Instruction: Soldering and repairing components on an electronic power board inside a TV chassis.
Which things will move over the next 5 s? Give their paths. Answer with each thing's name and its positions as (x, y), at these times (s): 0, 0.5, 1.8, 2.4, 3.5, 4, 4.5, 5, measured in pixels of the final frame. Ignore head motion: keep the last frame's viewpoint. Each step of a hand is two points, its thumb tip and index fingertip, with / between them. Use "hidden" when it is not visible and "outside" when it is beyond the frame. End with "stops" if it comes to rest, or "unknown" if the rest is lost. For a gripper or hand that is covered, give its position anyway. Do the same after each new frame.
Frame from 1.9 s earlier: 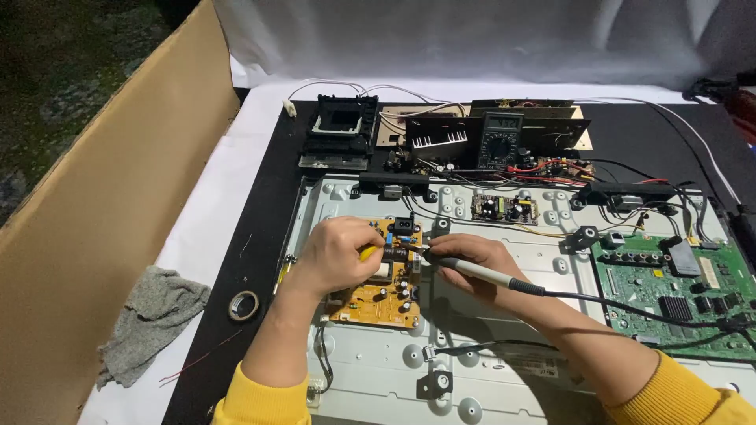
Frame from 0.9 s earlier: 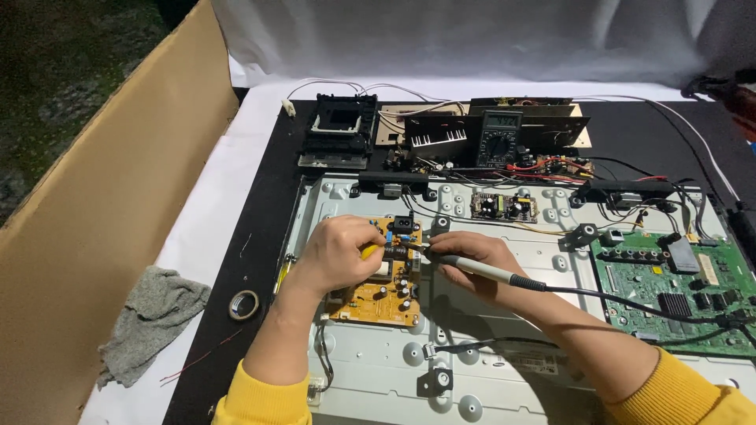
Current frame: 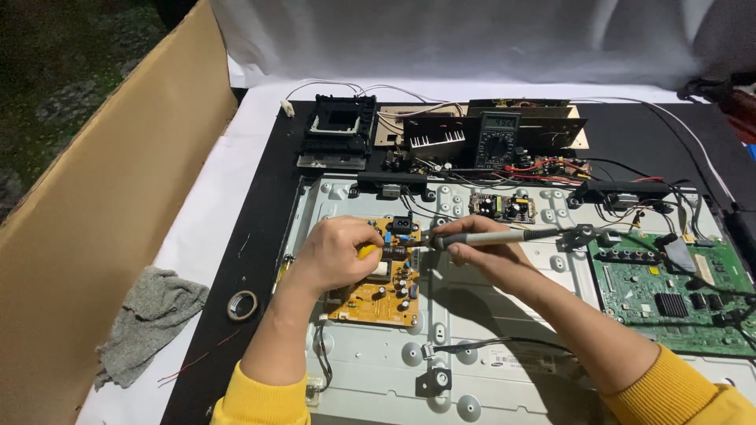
white and black soldering iron: (482, 238) (480, 229) (475, 233) (472, 236) (537, 187) outside (730, 24) (437, 149)
left hand: (378, 245)/(380, 247) (380, 245)/(382, 245) (383, 237)/(384, 237) (384, 237)/(384, 239) (381, 246)/(383, 247) (382, 244)/(382, 244) (385, 235)/(384, 234) (383, 234)/(388, 231)
right hand: (448, 249)/(444, 234) (446, 235)/(443, 227) (440, 240)/(444, 210) (434, 242)/(439, 216) (528, 191)/(524, 174) outside outside (417, 166)/(419, 149)

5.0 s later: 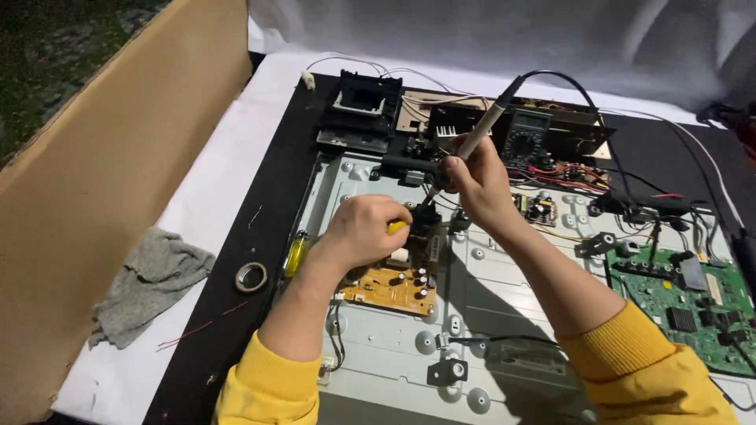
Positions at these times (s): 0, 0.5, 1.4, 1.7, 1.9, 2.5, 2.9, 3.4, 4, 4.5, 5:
white and black soldering iron: (469, 144) (456, 157) (435, 169) (437, 166) (443, 162) (444, 162) (443, 167) (438, 172) (439, 174) (438, 175) (423, 188)
yellow solder wire spool: (397, 227) (395, 230) (394, 232) (393, 231) (378, 226) (376, 229) (369, 222) (383, 231) (387, 233) (364, 220) (376, 224)
left hand: (407, 223)/(412, 221) (407, 226)/(410, 223) (406, 226)/(410, 224) (406, 227)/(408, 225) (387, 216)/(394, 215) (385, 219)/(389, 219) (379, 216)/(382, 216) (391, 223)/(392, 226) (396, 227)/(393, 232) (369, 215)/(372, 218) (383, 219)/(379, 224)
right hand: (447, 159)/(449, 142) (436, 172)/(437, 155) (421, 191)/(418, 172) (421, 190)/(420, 177) (422, 181)/(420, 170) (422, 184)/(419, 172) (421, 183)/(418, 174) (417, 188)/(415, 178) (416, 188)/(418, 180) (411, 187)/(411, 178) (403, 199)/(402, 186)

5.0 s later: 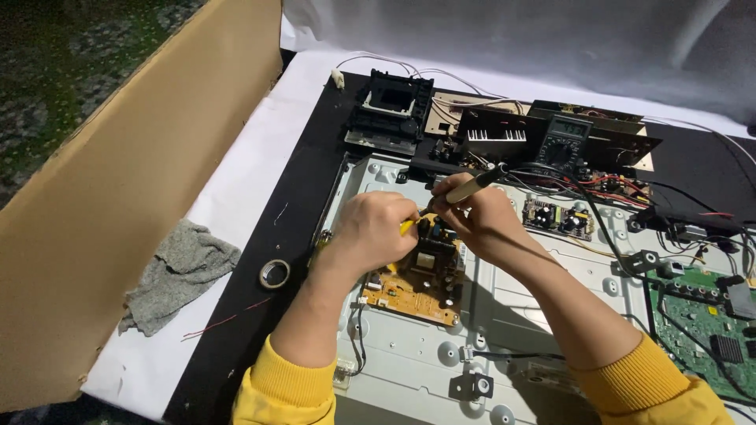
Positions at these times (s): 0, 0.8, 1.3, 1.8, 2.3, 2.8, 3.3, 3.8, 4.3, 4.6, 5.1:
white and black soldering iron: (458, 192) (465, 189) (472, 182) (468, 184) (462, 188) (475, 180) (479, 177) (476, 177) (464, 188) (458, 191) (455, 193)
yellow solder wire spool: (406, 227) (405, 219) (395, 211) (396, 211) (397, 210) (402, 209) (402, 209) (403, 213) (389, 208) stops
left hand: (413, 222)/(409, 227) (413, 215)/(415, 216) (399, 202)/(407, 196) (396, 199)/(403, 195) (397, 200)/(403, 195) (404, 201)/(410, 196) (400, 200)/(410, 195) (404, 203)/(412, 199) (389, 197)/(394, 193) stops
right hand: (436, 203)/(436, 188) (439, 200)/(438, 188) (445, 196)/(445, 171) (440, 199)/(438, 177) (438, 202)/(437, 183) (448, 196)/(444, 179) (451, 194)/(449, 180) (451, 192)/(450, 180) (438, 200)/(436, 186) (434, 203)/(434, 190) (432, 204)/(432, 190)

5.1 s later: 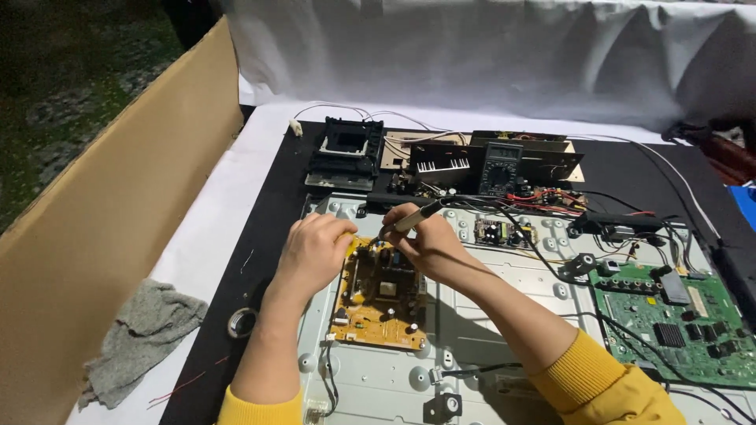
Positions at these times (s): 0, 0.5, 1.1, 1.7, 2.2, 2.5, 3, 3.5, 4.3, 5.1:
white and black soldering iron: (406, 222) (406, 224) (406, 223) (408, 223) (414, 219) (412, 232) (407, 236) (405, 236) (405, 236) (425, 221)
yellow solder wire spool: (351, 246) (353, 242) (354, 243) (348, 242) (327, 237) (321, 238) (325, 247) (323, 248) (324, 250) (326, 261)
left hand: (351, 235)/(356, 229) (352, 236)/(357, 230) (352, 236)/(358, 230) (347, 233)/(353, 229) (331, 228)/(336, 225) (328, 231)/(336, 233) (330, 241)/(339, 239) (331, 244)/(335, 239) (335, 246)/(336, 242) (330, 252)/(337, 247)
right hand: (387, 234)/(386, 221) (388, 235)/(386, 223) (388, 236)/(386, 225) (388, 239)/(386, 228) (390, 229)/(387, 217) (383, 243)/(383, 228) (384, 248)/(382, 235) (381, 252)/(379, 239) (381, 253)/(378, 238) (394, 239)/(394, 226)

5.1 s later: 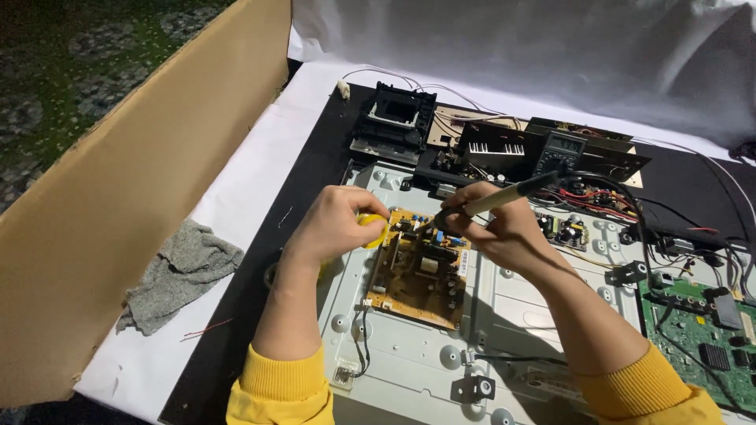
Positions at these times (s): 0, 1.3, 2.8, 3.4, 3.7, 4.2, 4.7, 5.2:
white and black soldering iron: (484, 203) (462, 227) stops
yellow solder wire spool: (374, 228) (400, 237) (402, 241) stops
left hand: (380, 220)/(388, 216) (407, 232)/(396, 238) (410, 237)/(401, 243) (409, 243)/(395, 250) stops
right hand: (448, 217)/(449, 203) (433, 244)/(433, 226) stops

